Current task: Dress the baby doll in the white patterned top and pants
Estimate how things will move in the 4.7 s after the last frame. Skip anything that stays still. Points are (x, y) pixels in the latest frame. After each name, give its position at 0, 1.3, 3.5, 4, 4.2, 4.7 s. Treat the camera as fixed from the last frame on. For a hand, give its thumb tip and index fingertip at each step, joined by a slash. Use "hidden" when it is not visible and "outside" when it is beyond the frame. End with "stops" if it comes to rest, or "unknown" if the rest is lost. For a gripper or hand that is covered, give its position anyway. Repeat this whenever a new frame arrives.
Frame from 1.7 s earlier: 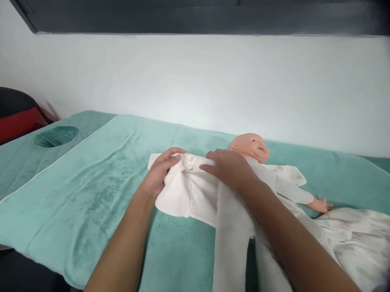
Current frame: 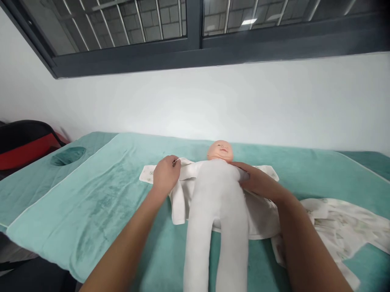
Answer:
baby doll: (218, 188) (208, 194) (190, 191) (199, 195) stops
white patterned baby top: (186, 188) (232, 201) (229, 192) (238, 194) (224, 194) (204, 198)
left hand: (178, 161)/(180, 164) (194, 221)/(187, 229) (209, 161)/(218, 157) (239, 171)/(237, 165) (218, 155)/(223, 154) (215, 159)/(210, 157)
right hand: (237, 181)/(227, 163) (229, 177)/(223, 162) (275, 160)/(265, 167) (256, 164)/(245, 158) (227, 186)/(222, 163) (209, 185)/(201, 174)

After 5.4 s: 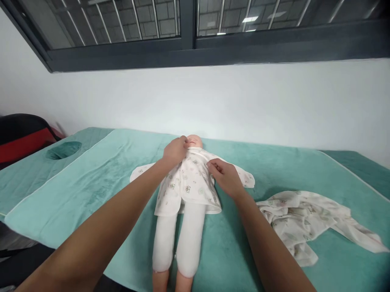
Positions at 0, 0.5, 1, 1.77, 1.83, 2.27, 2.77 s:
white patterned baby top: (190, 180) (188, 178) (189, 167) (192, 171) stops
left hand: (187, 146)/(189, 144) (173, 165)/(174, 168) (170, 157)/(174, 159) (176, 163)/(175, 166) (175, 163)/(174, 165) (171, 161)/(172, 165) (174, 162)/(175, 167)
right hand: (210, 165)/(209, 170) (207, 168)/(211, 181) (208, 168)/(219, 177) (240, 171)/(245, 170) (244, 170)/(253, 169) (249, 167)/(253, 172) unknown

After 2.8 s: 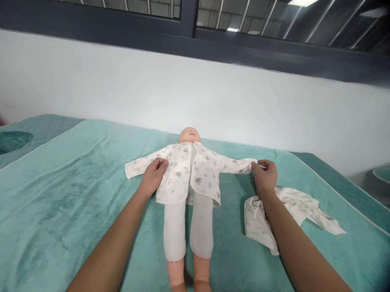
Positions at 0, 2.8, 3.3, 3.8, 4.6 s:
white patterned baby top: (190, 172) (196, 184) stops
white patterned baby pants: (292, 209) (151, 255) (150, 261) (156, 244) (182, 245)
left hand: (168, 161)/(168, 167) (144, 244)/(156, 207) unknown

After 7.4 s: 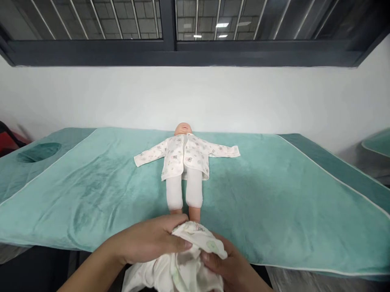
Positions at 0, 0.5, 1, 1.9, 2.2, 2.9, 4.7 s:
white patterned baby pants: (186, 261) (188, 246) (185, 229) (182, 193) (182, 196) (186, 194) (177, 229)
left hand: (193, 243)/(198, 236) (195, 229)/(201, 218) (193, 200)/(196, 199) (179, 151)/(179, 153) (175, 162)/(176, 163) (189, 172)/(187, 172) (162, 232)/(157, 216)
right hand: (202, 252)/(191, 240) (202, 232)/(203, 231) (208, 204)/(207, 202) (211, 164)/(206, 168) (210, 158)/(212, 169) unknown

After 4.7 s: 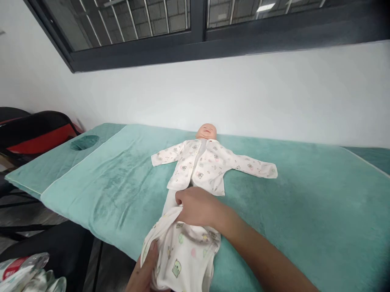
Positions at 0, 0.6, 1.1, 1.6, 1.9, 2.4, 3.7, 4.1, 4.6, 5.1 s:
white patterned baby top: (199, 165) (199, 165) (199, 165) (199, 165) (198, 160) (222, 167) (241, 163) stops
white patterned baby pants: (183, 251) (176, 258) (179, 249) (182, 229) (182, 231) (182, 231) (177, 209) (183, 209) (180, 200) (187, 200)
right hand: (176, 219)/(181, 211) (167, 230)/(173, 224) (168, 221)/(174, 212) (181, 191)/(189, 197) (200, 176)/(204, 176) (267, 172)/(268, 182) (190, 219)/(199, 209) (204, 178)/(208, 181) (202, 191)/(203, 186) (214, 160)/(217, 161)

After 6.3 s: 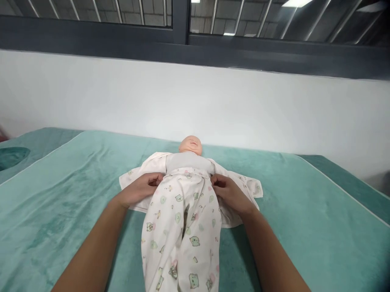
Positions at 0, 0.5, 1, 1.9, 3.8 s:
white patterned baby pants: (183, 227) (187, 228) (185, 228) (183, 224) (187, 217)
right hand: (209, 188)/(212, 189) (211, 184)/(214, 179) (210, 184)/(211, 182) (204, 162)/(202, 164) (206, 176)/(203, 174)

